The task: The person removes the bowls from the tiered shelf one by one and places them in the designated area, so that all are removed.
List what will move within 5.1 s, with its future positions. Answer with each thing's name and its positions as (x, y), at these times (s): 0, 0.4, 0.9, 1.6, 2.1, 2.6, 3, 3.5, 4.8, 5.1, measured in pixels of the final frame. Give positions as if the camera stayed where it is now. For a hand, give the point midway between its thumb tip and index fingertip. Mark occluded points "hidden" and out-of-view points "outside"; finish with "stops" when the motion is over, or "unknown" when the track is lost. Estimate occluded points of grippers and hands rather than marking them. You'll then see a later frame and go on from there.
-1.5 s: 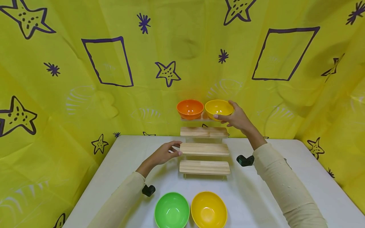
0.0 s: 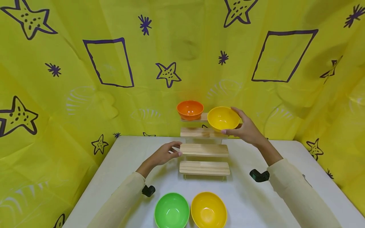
yellow plastic bowl: (224, 118) (229, 130) (235, 144) (240, 160) (244, 172) (247, 182) (247, 190) (248, 200) (246, 210) (246, 210)
right hand: (231, 118) (236, 130) (243, 144) (247, 161) (250, 172) (254, 183) (254, 189) (255, 198) (251, 207) (251, 207)

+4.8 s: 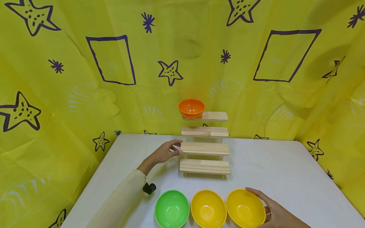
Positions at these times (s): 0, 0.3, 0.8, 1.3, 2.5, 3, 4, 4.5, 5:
right hand: (251, 205) (251, 206) (253, 205) (252, 206) (273, 176) (259, 158) (233, 133) (222, 120) (211, 114)

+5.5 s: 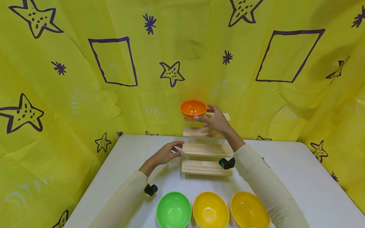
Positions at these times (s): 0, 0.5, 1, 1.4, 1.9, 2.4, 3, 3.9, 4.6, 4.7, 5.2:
orange plastic bowl: (193, 110) (193, 109) (193, 109) (193, 109) (193, 109) (194, 110) (194, 110) (199, 111) (209, 115) (211, 117) (215, 124)
right hand: (205, 110) (201, 108) (200, 108) (200, 107) (200, 108) (201, 108) (202, 108) (207, 110) (218, 115) (219, 116) (223, 123)

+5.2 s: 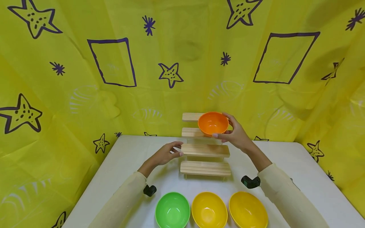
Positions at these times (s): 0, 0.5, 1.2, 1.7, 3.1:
orange plastic bowl: (213, 124) (219, 132) (231, 143) (241, 153) (274, 189)
right hand: (222, 123) (228, 132) (239, 144) (250, 154) (282, 187)

